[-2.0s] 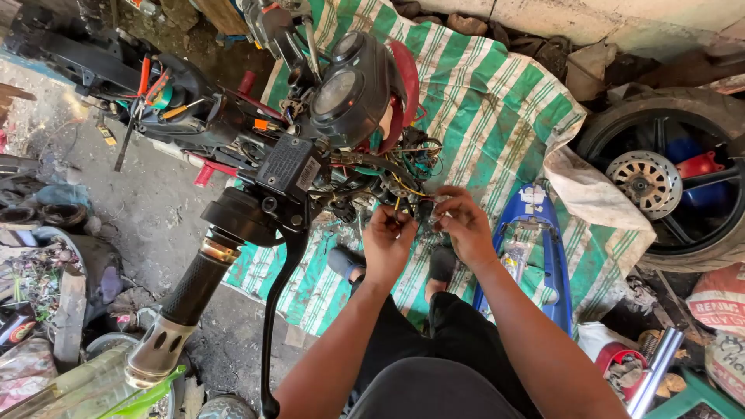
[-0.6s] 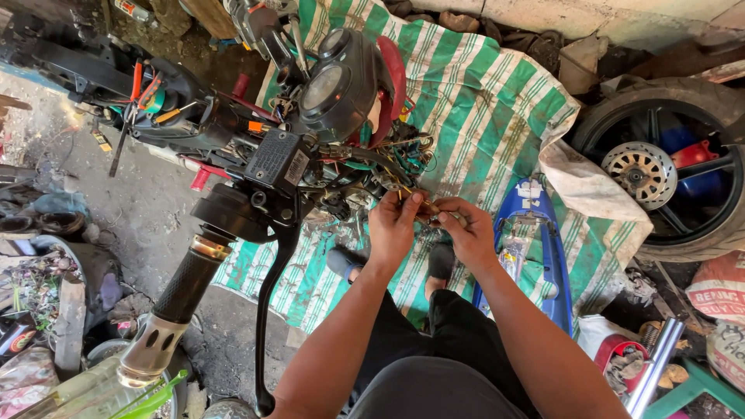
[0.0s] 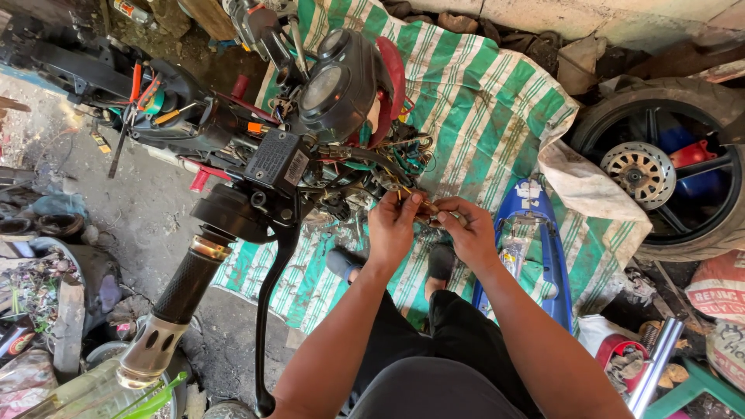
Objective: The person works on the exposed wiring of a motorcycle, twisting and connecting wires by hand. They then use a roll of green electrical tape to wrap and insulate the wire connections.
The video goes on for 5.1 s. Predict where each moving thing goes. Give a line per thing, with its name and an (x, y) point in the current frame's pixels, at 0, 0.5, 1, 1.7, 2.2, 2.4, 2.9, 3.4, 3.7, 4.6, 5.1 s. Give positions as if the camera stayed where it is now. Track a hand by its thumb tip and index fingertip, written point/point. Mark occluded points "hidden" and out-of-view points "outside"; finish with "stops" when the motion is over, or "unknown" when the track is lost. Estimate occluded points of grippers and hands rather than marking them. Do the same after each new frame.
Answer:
bundle of yellow and black wires: (412, 198) (412, 197) (411, 198) (410, 197) (410, 197) (409, 195) (412, 198) (429, 194) (437, 188) (418, 192) (419, 190)
left hand: (411, 196)/(418, 199) (410, 197)/(415, 198) (410, 197)/(417, 199) (408, 198)/(415, 198) (408, 197)/(415, 199) (412, 199)/(418, 202) (399, 212)/(403, 205) (348, 248)/(361, 238) (199, 177)/(210, 171) (246, 28)/(267, 32) (247, 31)/(270, 38)
right hand: (443, 211)/(436, 213) (443, 210)/(434, 211) (440, 209)/(434, 209) (439, 205)/(430, 208) (440, 211)/(431, 212) (439, 210)/(432, 209) (438, 214)/(434, 208) (441, 212)/(441, 206) (446, 203)/(447, 196) (435, 208)/(435, 198) (431, 211)/(436, 199)

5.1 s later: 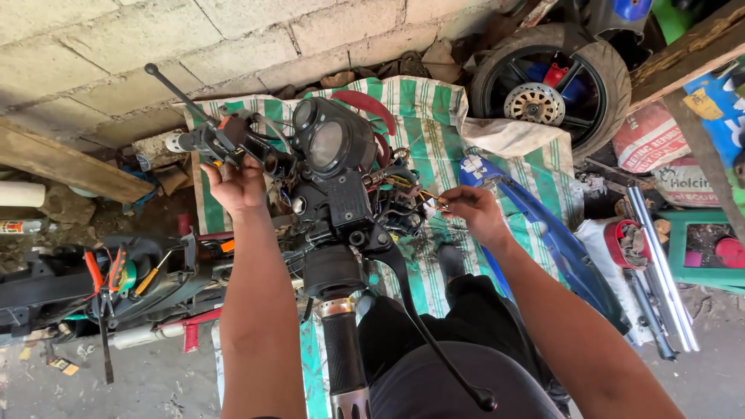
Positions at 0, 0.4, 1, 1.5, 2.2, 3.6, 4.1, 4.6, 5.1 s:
left hand: (203, 163)/(224, 158) (199, 165)/(228, 165) (207, 163)/(225, 159) (200, 171)/(227, 164) (202, 163)/(226, 162) (203, 159)/(222, 159) (306, 296)/(319, 303) (433, 188)/(433, 186) (420, 192)/(429, 182)
right hand: (447, 205)/(443, 194) (447, 205)/(443, 196) (448, 205)/(444, 195) (448, 208)/(445, 197) (447, 209)/(442, 200) (448, 211)/(443, 203) (450, 207)/(442, 204) (452, 185)/(444, 187) (451, 185)/(452, 195)

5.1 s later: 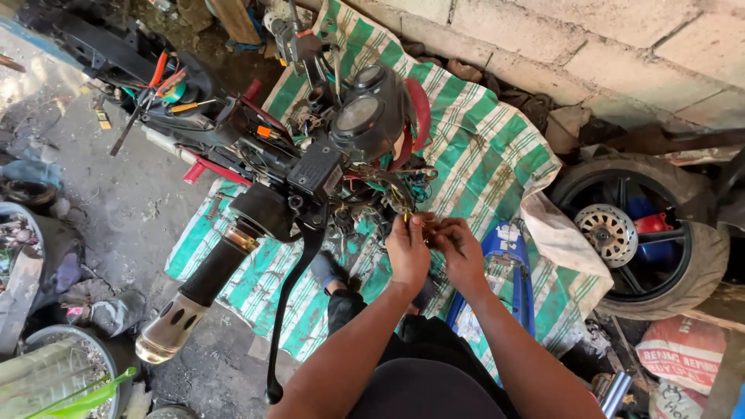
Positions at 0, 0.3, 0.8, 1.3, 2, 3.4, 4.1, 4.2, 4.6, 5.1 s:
left hand: (410, 216)/(426, 215) (413, 218)/(426, 214) (417, 221)/(426, 223) (418, 220)/(426, 220) (411, 222)/(420, 222) (408, 232)/(409, 218) (263, 72)/(287, 69) (263, 57)/(289, 58) (277, 36)/(294, 40) (288, 42)/(302, 48)
right hand: (442, 233)/(436, 241) (444, 235)/(434, 239) (439, 237)/(431, 235) (440, 235)/(431, 233) (438, 233)/(430, 232) (435, 233)/(429, 235) (439, 240)/(438, 230) (438, 236)/(436, 227) (442, 229)/(437, 220) (443, 230)/(442, 222)

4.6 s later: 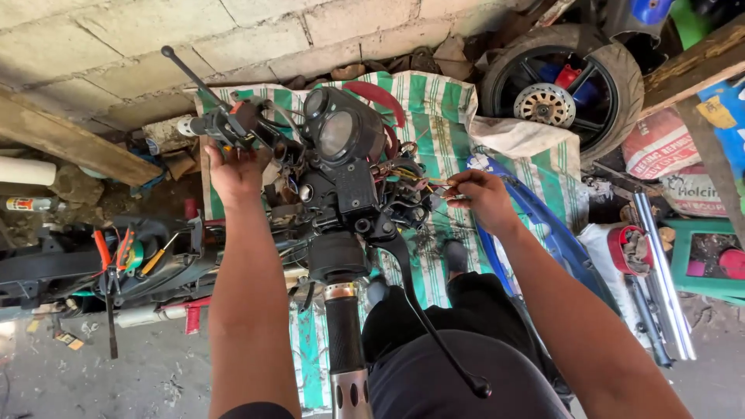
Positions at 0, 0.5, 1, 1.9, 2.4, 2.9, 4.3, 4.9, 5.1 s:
left hand: (204, 142)/(218, 136) (216, 141)/(232, 137) (211, 145)/(235, 144) (212, 142)/(234, 141) (211, 157)/(235, 145) (211, 140)/(233, 133) (221, 142)/(236, 147) (217, 148)/(237, 149) (205, 162)/(240, 139)

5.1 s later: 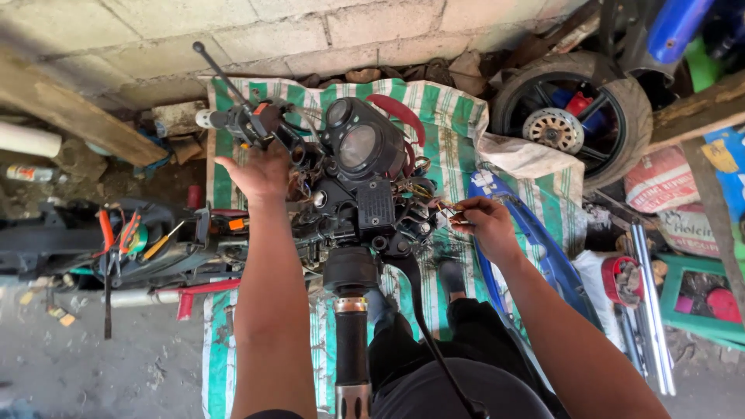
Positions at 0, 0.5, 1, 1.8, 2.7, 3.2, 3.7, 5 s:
left hand: (218, 157)/(254, 136) (356, 311)/(366, 316) (444, 212)/(441, 206) (436, 211)/(444, 212) (436, 209)/(449, 211) (440, 224)/(435, 214) (265, 280)/(262, 270) (325, 154)/(319, 170)
right hand: (466, 212)/(459, 206) (461, 220)/(452, 217) (461, 208)/(452, 209) (461, 209)/(460, 217) (465, 211)/(473, 221) (474, 203)/(472, 203) (467, 195)/(472, 187) (469, 203)/(468, 201)

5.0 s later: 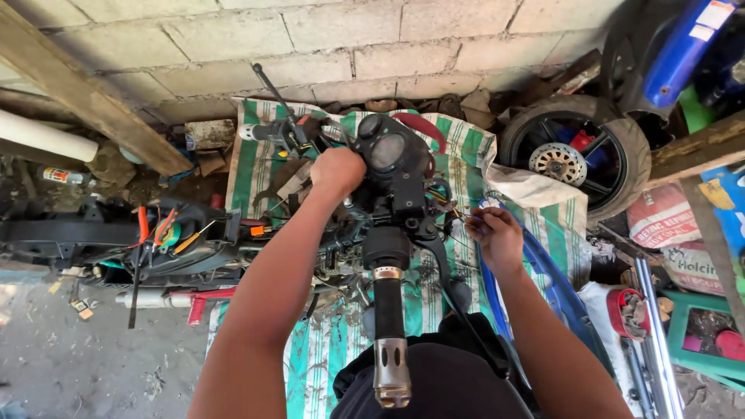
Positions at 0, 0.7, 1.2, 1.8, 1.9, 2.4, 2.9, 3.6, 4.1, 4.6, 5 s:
left hand: (358, 162)/(350, 176) (321, 272)/(328, 285) (476, 214)/(462, 216) (470, 210)/(470, 209) (469, 210)/(468, 211) (466, 210)/(465, 213) (464, 211)/(465, 214) (463, 213)/(464, 216) (465, 214)/(469, 219) stops

